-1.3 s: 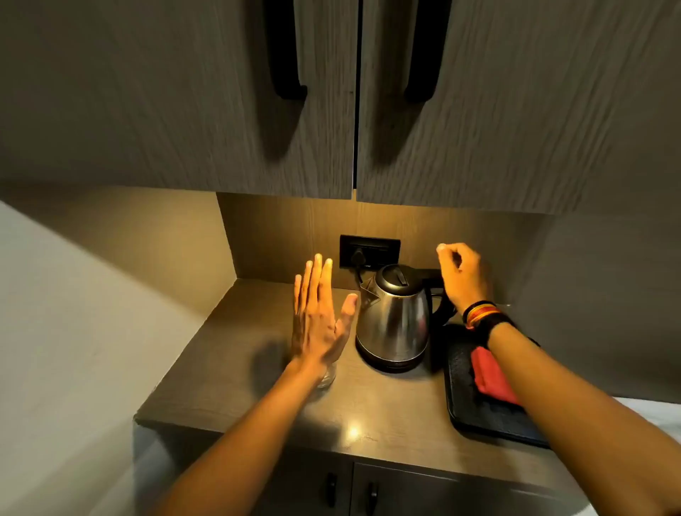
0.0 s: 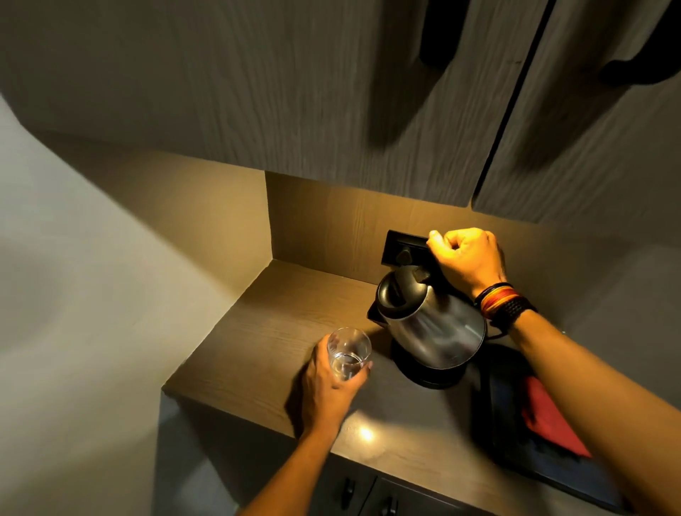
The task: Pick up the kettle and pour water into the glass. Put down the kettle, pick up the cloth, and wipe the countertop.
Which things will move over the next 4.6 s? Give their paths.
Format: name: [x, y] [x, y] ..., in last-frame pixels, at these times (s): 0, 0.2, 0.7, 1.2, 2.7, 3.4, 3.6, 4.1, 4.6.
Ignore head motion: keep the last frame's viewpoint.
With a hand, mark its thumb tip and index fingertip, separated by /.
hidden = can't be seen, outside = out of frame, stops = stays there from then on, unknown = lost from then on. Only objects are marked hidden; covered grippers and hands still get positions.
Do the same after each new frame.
stainless steel electric kettle: [432, 320] [431, 322] [427, 320] [427, 321] [428, 319] [439, 331] [452, 323] [439, 327] [437, 325]
right hand: [434, 233]/[463, 263] [414, 237]/[441, 262] [399, 240]/[431, 258] [394, 240]/[424, 258] [394, 243]/[425, 259] [483, 264]/[477, 272] [513, 259]/[516, 288] [507, 273]/[494, 294] [531, 335]/[533, 351]

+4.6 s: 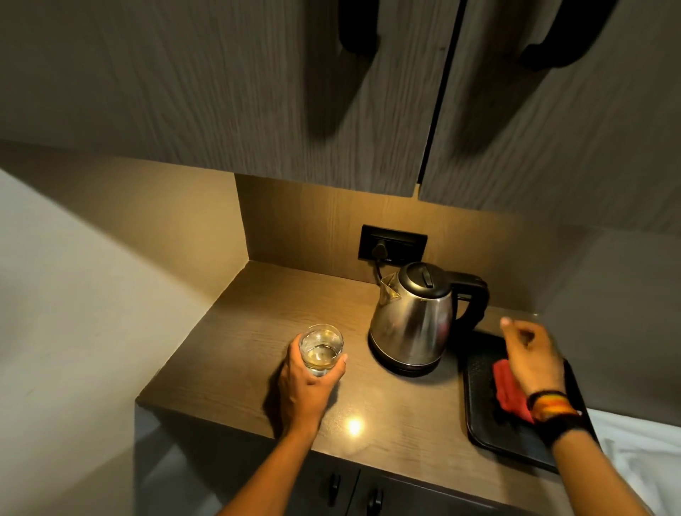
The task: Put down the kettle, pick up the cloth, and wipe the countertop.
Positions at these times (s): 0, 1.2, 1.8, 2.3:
clear drinking glass: [320, 350] [266, 323] [263, 318] [284, 323]
red cloth: [512, 390] [331, 366] [334, 361] [321, 441]
left hand: [346, 358]/[305, 335] [293, 330]/[254, 303] [289, 330]/[255, 303] [311, 334]/[276, 308]
right hand: [502, 319]/[505, 335] [320, 371]/[333, 342] [331, 367]/[337, 339] [339, 496]/[316, 432]

